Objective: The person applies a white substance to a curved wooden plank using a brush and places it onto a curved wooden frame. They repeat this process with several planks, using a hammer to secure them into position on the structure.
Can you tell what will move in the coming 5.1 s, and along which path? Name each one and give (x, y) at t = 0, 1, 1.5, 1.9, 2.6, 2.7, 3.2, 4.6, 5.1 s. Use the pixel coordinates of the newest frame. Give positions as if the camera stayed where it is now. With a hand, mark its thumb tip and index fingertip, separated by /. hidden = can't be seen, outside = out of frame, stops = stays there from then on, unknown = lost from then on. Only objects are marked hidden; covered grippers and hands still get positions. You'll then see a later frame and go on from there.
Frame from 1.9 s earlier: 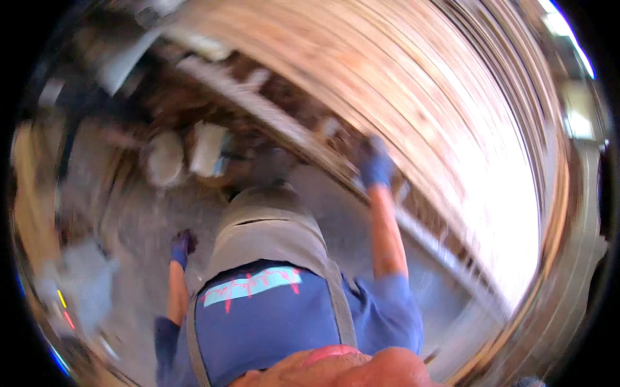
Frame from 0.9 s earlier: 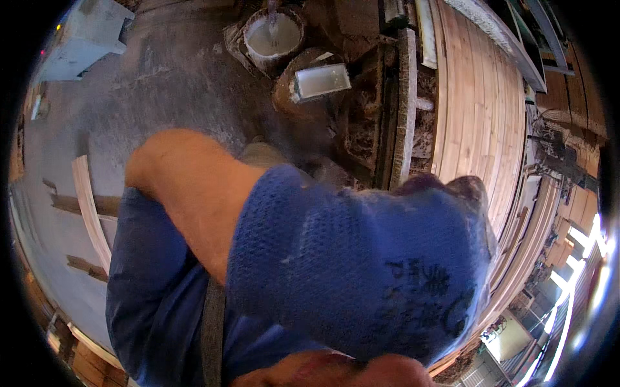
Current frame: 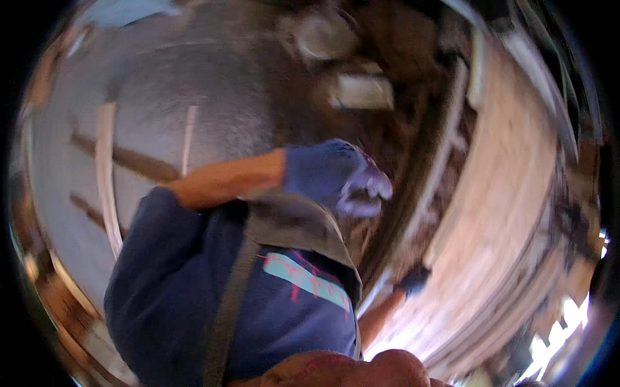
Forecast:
left hand: (375, 211)/(396, 192) (263, 162)/(264, 170) (251, 153)/(254, 159) (257, 130)/(264, 136) (256, 139)/(258, 143) (264, 156)/(267, 158) (408, 263)/(428, 245) (402, 230)/(419, 213) (398, 246)/(414, 229)
right hand: (422, 264)/(423, 267) (449, 238)/(452, 243) (398, 283)/(399, 289) (400, 282)/(400, 287) (366, 310)/(367, 315) (344, 336)/(343, 339) (329, 348)/(329, 350) (311, 365)/(312, 367) (326, 359)/(325, 359)

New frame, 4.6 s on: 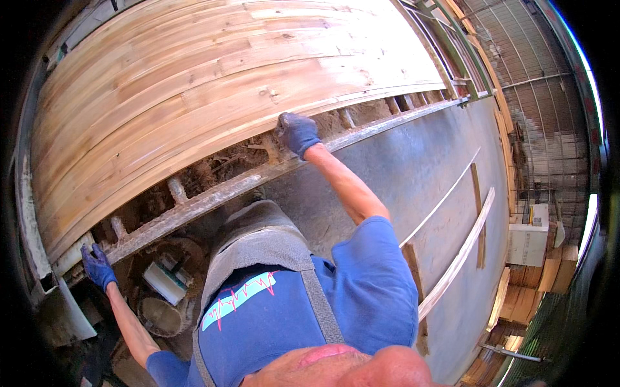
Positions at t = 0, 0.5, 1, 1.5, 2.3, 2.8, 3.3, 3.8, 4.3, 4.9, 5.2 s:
metal putty knife with dark handle: (99, 283) (99, 283) (99, 283) (99, 283) (99, 283) (254, 286) (428, 103) (405, 21) (427, 44) (440, 58) (474, 76)
left hand: (93, 245)/(84, 247) (93, 248)/(85, 249) (102, 246)/(89, 248) (137, 225)/(121, 229) (271, 265)/(267, 271) (275, 295)/(268, 292) (418, 122)/(411, 118) (333, 191)/(313, 191) (342, 175)/(326, 168) (409, 137)/(405, 129) (425, 130)/(419, 125)
right hand: (280, 129)/(283, 125) (227, 147)/(230, 145) (364, 118)/(367, 114) (377, 97)/(378, 96) (400, 103)/(402, 102) (384, 117)/(384, 115) (435, 118)/(434, 101) (409, 22)/(406, 22) (436, 45)/(434, 45) (449, 59)/(445, 56) (484, 69)/(478, 72)

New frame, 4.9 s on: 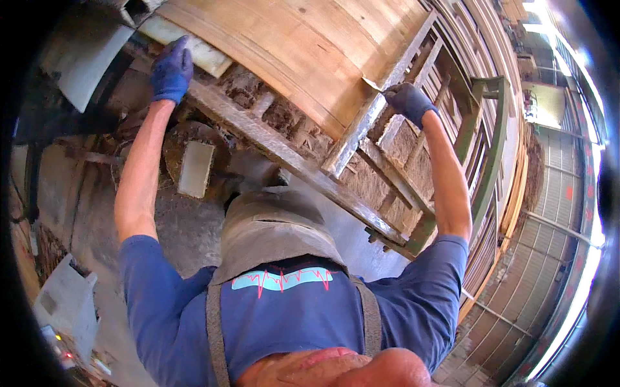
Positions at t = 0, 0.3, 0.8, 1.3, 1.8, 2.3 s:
metal putty knife with dark handle: (377, 88) (363, 81) (292, 218) (268, 245) (232, 240) (188, 251)
left hand: (187, 49)/(189, 36) (209, 63)/(207, 51) (154, 182)/(154, 172) (222, 321)/(225, 322) (162, 289)/(166, 286) (201, 257)/(210, 256)
right hand: (387, 96)/(391, 98) (396, 90)/(389, 102) (328, 241)/(310, 236) (295, 259)/(282, 257) (243, 260)/(242, 249) (207, 281)/(208, 267)

